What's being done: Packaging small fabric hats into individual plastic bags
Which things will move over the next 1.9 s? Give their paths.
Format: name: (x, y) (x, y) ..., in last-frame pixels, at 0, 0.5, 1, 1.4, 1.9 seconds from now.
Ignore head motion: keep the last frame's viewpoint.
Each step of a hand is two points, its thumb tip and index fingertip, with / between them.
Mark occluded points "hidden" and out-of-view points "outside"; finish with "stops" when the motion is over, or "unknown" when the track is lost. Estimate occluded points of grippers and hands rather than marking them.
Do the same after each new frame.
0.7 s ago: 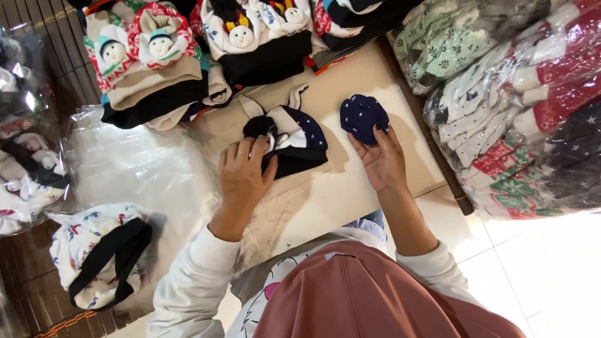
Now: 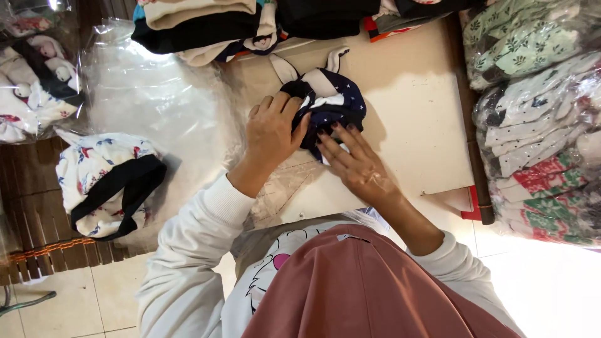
navy and white fabric hat with ears: (326, 103) (333, 104) (332, 98) (334, 95) (326, 93)
small navy dotted fabric bundle: (333, 128) (342, 139) hidden hidden hidden
left hand: (311, 114)/(300, 102) (326, 136)/(315, 105) (317, 130)/(310, 90) (317, 130)/(312, 91) (312, 130)/(276, 74)
right hand: (324, 159)/(319, 145) (355, 143)/(348, 131) (350, 143)/(349, 124) (344, 137)/(348, 135) (300, 123)/(296, 101)

